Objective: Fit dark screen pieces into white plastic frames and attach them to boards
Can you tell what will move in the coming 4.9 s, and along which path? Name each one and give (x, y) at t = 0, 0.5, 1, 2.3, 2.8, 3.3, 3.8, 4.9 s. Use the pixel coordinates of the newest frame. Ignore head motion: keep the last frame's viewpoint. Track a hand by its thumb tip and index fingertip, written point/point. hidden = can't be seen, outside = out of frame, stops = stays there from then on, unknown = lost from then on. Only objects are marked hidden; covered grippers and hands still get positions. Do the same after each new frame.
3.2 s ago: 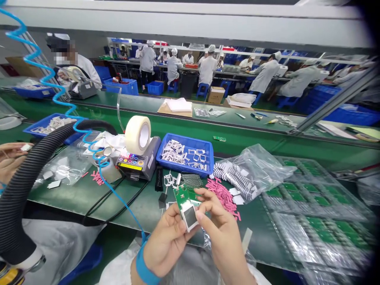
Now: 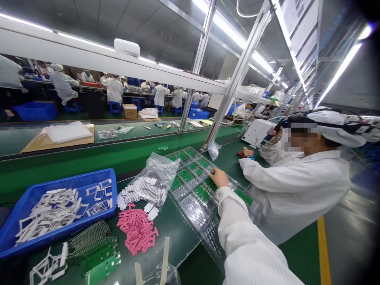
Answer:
right hand: (209, 172)/(212, 172) (202, 167)/(204, 165) (125, 228)/(125, 224) outside unknown

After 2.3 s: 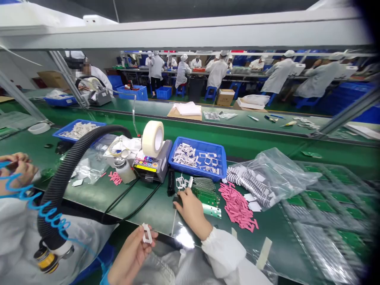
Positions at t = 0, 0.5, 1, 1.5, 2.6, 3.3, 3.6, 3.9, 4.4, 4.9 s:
white plastic frame: (147, 234) (82, 258) (105, 249) (161, 275) (165, 242) (173, 255) (172, 265) (180, 263) outside outside
dark screen piece: (177, 201) (178, 210) (178, 224) (180, 250) (177, 225) (188, 239) (191, 236) (194, 234) (198, 248) (197, 245)
left hand: (145, 224)/(151, 228) (74, 260)/(76, 248) (90, 247)/(107, 244) (155, 262)/(177, 263) (170, 225)/(183, 231) (176, 239)/(189, 245) (164, 242)/(188, 253) (176, 248)/(194, 248) outside/(208, 273) outside/(206, 268)
right hand: (176, 202)/(177, 197) (99, 264)/(106, 259) outside (184, 268)/(178, 236) (204, 238)/(205, 249) (183, 241)/(181, 227) (210, 264)/(194, 228) (208, 256)/(198, 213) (205, 231)/(206, 237) (205, 229)/(206, 236)

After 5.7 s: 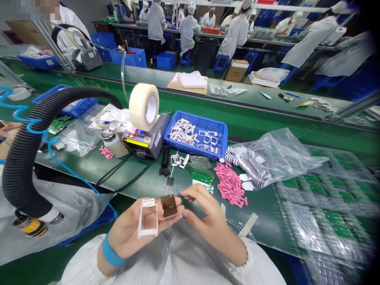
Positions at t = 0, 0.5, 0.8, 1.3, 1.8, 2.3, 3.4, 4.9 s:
white plastic frame: (148, 218) (154, 231) (167, 232) (171, 243) (168, 223) (183, 208) (165, 216) (189, 199)
dark screen piece: (169, 206) (177, 217) (182, 224) (172, 244) (168, 223) (183, 208) (165, 216) (189, 200)
white backing plate: hidden hidden hidden hidden hidden (248, 187) (172, 196) (197, 195)
left hand: (140, 204)/(160, 209) (149, 216)/(171, 227) (166, 206)/(182, 230) (184, 224)/(186, 254) (172, 205)/(183, 215) (179, 198)/(189, 198) (157, 209)/(175, 210) (185, 199)/(192, 188)
right hand: (180, 208)/(177, 196) (185, 225)/(180, 204) (191, 228)/(182, 209) (179, 229)/(167, 236) (189, 254)/(175, 203) (252, 184)/(248, 183) (174, 189)/(165, 184) (205, 205)/(200, 201)

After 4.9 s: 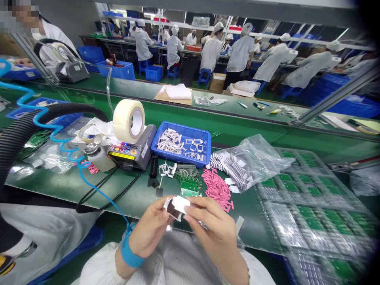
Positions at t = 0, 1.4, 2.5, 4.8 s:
white plastic frame: (174, 209) (178, 216) (178, 218) hidden
white backing plate: (180, 204) (177, 214) (178, 217) hidden
pink connector strip: hidden (211, 195) (183, 227) hidden
left hand: (169, 210)/(177, 197) (171, 206)/(181, 206) (175, 211)/(183, 208) unknown
right hand: (189, 214)/(183, 210) (216, 194)/(213, 197) (190, 218)/(185, 221) unknown

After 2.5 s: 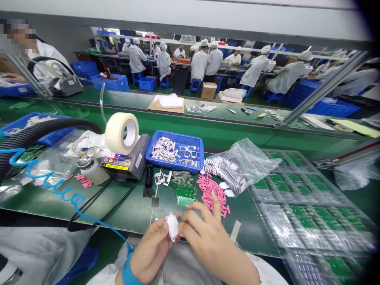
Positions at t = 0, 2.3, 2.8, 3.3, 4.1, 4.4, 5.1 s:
white plastic frame: (172, 226) hidden hidden (220, 225) (213, 206) (208, 207) (204, 207)
dark screen piece: hidden hidden hidden (220, 225) (214, 207) (208, 208) (204, 207)

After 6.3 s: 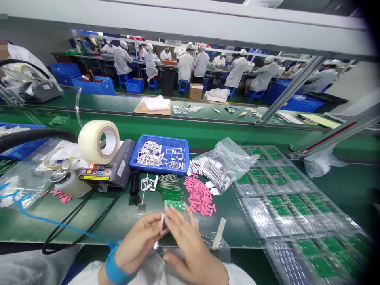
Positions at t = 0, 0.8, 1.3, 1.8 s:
white plastic frame: (164, 223) (145, 223) (157, 234) hidden
white backing plate: hidden (145, 222) (157, 233) hidden
pink connector strip: hidden (145, 231) (152, 242) hidden
green circuit board: (175, 206) (172, 206) (175, 233) (165, 240)
left hand: (167, 224)/(171, 217) (143, 215)/(149, 212) (157, 220)/(163, 228) (159, 230)/(169, 239)
right hand: (163, 252)/(161, 215) (182, 206)/(179, 202) (181, 208)/(176, 214) (174, 213)/(168, 219)

